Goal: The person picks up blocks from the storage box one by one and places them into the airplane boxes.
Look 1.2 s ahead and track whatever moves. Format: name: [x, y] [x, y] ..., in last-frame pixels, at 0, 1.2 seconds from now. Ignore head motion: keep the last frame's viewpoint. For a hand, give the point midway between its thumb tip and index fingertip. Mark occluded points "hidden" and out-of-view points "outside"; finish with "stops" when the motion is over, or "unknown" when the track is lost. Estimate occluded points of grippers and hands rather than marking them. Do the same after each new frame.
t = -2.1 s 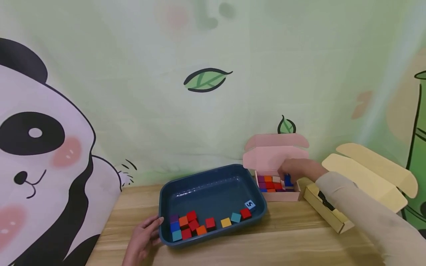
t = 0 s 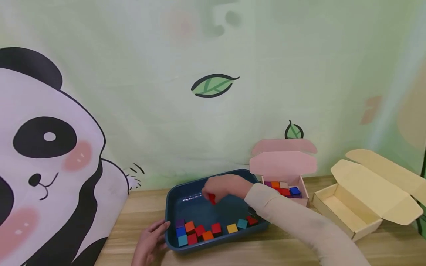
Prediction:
red block: [212, 198] [295, 180]
right hand: [211, 196] [285, 176]

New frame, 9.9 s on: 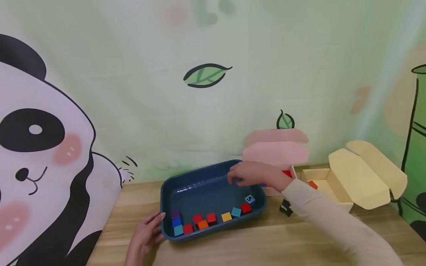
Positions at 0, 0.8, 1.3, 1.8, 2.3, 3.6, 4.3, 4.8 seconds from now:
purple block: [175, 214] [175, 214] [176, 213] [190, 195] [224, 175] [316, 170] [319, 174] [320, 184]
right hand: [230, 181] [175, 211] [177, 212] [190, 193] [220, 174] [305, 170] [307, 172] unknown

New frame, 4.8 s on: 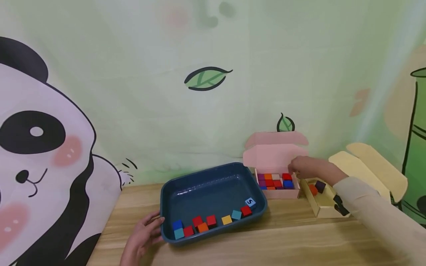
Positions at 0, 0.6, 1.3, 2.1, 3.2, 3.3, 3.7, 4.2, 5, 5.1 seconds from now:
blue block: [178, 225] [178, 225] [177, 226] [188, 219] [263, 173] [270, 171] [296, 172] [313, 171] [326, 178] [327, 178]

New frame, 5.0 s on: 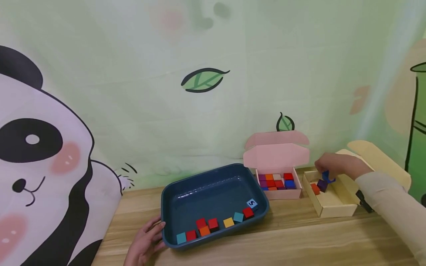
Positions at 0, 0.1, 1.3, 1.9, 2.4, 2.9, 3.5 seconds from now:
blue block: [328, 177] [328, 177] hidden [332, 191] stops

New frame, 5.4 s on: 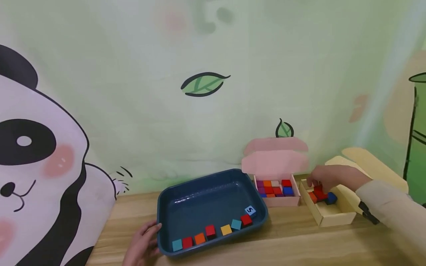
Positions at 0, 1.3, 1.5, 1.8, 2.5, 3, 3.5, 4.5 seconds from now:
right hand: [308, 185] [306, 192] [304, 193] [305, 195] [269, 184] [224, 214] [205, 223] [207, 220]

